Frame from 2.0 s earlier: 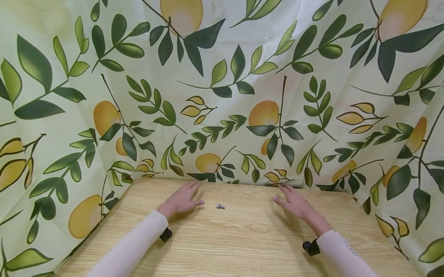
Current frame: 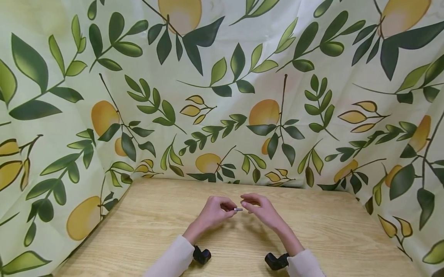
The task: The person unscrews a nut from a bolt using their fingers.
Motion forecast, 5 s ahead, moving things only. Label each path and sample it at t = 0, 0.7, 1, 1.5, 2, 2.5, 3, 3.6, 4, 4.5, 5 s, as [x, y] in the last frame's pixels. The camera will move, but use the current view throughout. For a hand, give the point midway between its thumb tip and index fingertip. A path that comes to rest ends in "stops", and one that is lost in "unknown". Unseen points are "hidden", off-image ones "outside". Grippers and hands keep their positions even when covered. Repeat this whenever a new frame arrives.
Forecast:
right hand: [244, 201] [241, 206] stops

